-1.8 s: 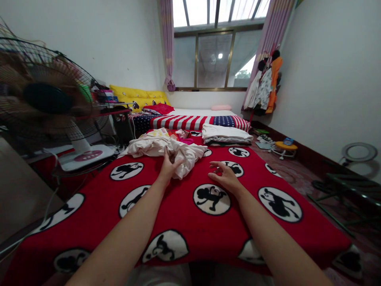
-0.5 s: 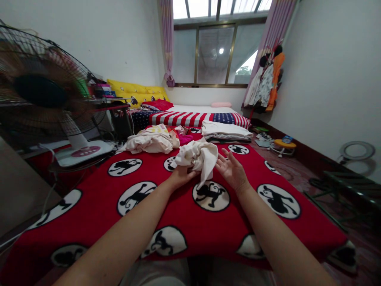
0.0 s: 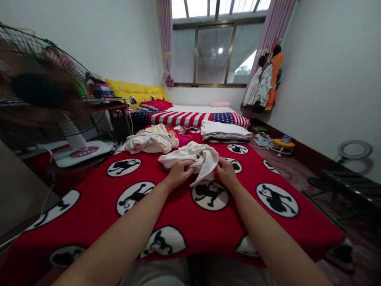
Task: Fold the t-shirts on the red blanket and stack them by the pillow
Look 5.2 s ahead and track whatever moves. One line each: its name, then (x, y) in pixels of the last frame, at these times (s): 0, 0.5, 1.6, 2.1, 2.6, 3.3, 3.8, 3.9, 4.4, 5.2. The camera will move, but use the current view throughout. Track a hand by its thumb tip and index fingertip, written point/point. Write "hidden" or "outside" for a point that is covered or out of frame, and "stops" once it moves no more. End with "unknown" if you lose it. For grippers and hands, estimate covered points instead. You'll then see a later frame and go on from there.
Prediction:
white t-shirt with blue print: (193, 159) (205, 157) (216, 152) (216, 156) (210, 158) stops
left hand: (195, 166)/(198, 164) (187, 158)/(187, 151) (191, 162)/(184, 143) (190, 162)/(191, 160) (173, 147)/(176, 147) (200, 170)/(197, 151) (193, 164)/(188, 157) (192, 160)/(186, 164) (203, 170)/(197, 153) (189, 160)/(183, 148)
right hand: (211, 163)/(209, 160) (229, 153)/(225, 152) (253, 152)/(251, 149) (219, 165)/(225, 147) (234, 152)/(235, 157) (208, 170)/(212, 152) (224, 155)/(222, 156) (223, 155)/(222, 155) (213, 161)/(210, 160) (217, 158)/(215, 158)

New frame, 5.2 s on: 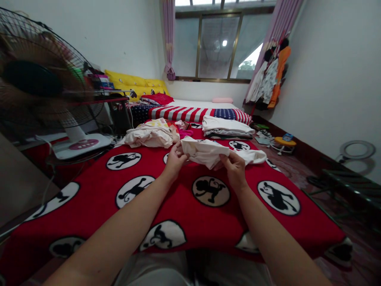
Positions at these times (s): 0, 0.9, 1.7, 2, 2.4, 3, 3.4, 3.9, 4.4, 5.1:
white t-shirt with blue print: (214, 153) (211, 154) (212, 166) (210, 167) (209, 163) (204, 172) (205, 172) (192, 139) (199, 140) (202, 159)
left hand: (191, 156)/(184, 143) (175, 145)/(170, 139) (200, 162)/(201, 150) (186, 155)/(186, 146) (185, 152)/(184, 145) (177, 149)/(170, 142) (183, 153)/(181, 152) (153, 112)/(151, 115) unknown
right hand: (220, 154)/(217, 154) (218, 164)/(221, 155) (214, 162)/(211, 162) (213, 163)/(211, 168) (230, 151)/(224, 152) (225, 163)/(223, 159) (232, 174)/(230, 166) (280, 128)/(280, 127) (277, 127)/(279, 124) (221, 183)/(215, 178)

